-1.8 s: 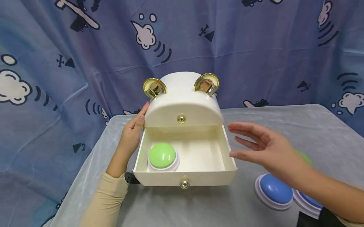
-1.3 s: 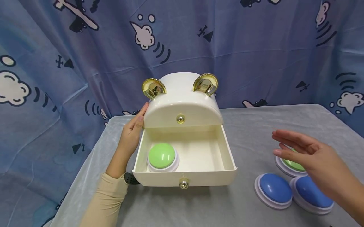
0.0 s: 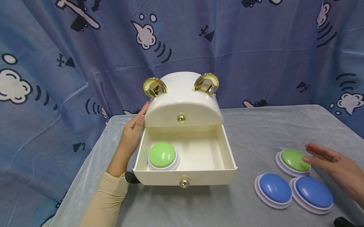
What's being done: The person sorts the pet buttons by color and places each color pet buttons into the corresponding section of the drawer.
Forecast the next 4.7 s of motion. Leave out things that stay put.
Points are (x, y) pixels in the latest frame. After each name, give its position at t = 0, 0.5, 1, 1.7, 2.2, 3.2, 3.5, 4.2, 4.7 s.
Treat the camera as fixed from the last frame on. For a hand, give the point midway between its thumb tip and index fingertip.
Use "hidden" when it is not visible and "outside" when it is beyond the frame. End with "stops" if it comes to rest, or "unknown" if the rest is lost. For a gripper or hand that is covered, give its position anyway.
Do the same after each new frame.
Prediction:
green pet button: (294, 161) (294, 161) (294, 160) (293, 161) (292, 159) (261, 134) (253, 128) (222, 130) (203, 134)
right hand: (313, 148) (309, 152) (304, 154) (301, 156) (301, 154) (268, 131) (260, 127) (230, 128) (209, 134)

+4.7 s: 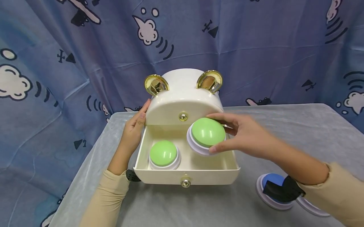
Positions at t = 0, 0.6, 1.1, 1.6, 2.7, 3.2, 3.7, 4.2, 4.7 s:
green pet button: (206, 135) (198, 142) (195, 147) (194, 149) (194, 154) stops
right hand: (212, 134) (203, 141) (198, 148) (198, 151) (202, 153) (200, 147) (208, 154) (207, 188) (200, 197)

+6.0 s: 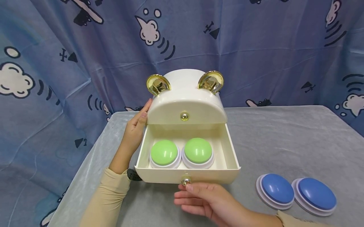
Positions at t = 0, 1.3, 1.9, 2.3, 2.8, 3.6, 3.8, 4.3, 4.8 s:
cream rectangular drawer with gold knob: (187, 165) (187, 156) (186, 144) (186, 139) (186, 136) (186, 134) stops
right hand: (188, 187) (190, 168) (188, 153) (187, 147) (187, 142) (188, 137) (189, 136) (188, 136) (186, 156)

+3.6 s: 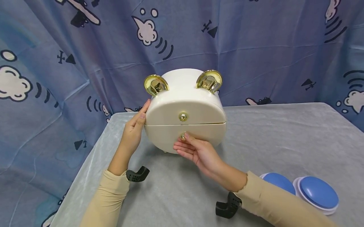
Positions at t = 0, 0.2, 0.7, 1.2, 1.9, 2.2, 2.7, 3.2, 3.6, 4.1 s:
cream curved drawer with gold knob: (184, 148) (184, 148) (184, 148) (184, 148) (185, 147) (186, 148) (185, 148) (186, 149) (187, 154) (187, 159)
right hand: (187, 137) (188, 136) (188, 137) (186, 157) (191, 153) (191, 150) (191, 150) (191, 154) (192, 163) (192, 171)

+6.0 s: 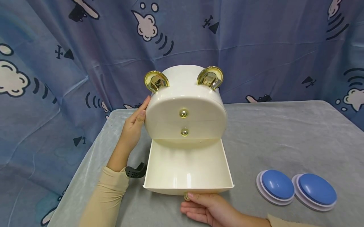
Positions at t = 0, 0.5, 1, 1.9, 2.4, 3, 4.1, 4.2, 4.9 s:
right hand: (192, 195) (192, 197) (201, 216) (271, 173) (283, 163) (281, 167) (276, 181) stops

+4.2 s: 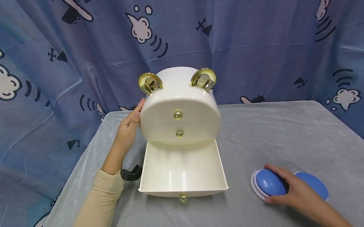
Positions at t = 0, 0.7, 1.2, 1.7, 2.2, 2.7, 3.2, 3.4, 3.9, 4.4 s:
blue pet button: (269, 184) (267, 184) (266, 180) (264, 180) (260, 180) (255, 180) (251, 171) (246, 165) (221, 161) (201, 161)
right hand: (269, 180) (267, 179) (269, 174) (267, 174) (261, 174) (257, 173) (254, 165) (248, 161) (223, 158) (204, 160)

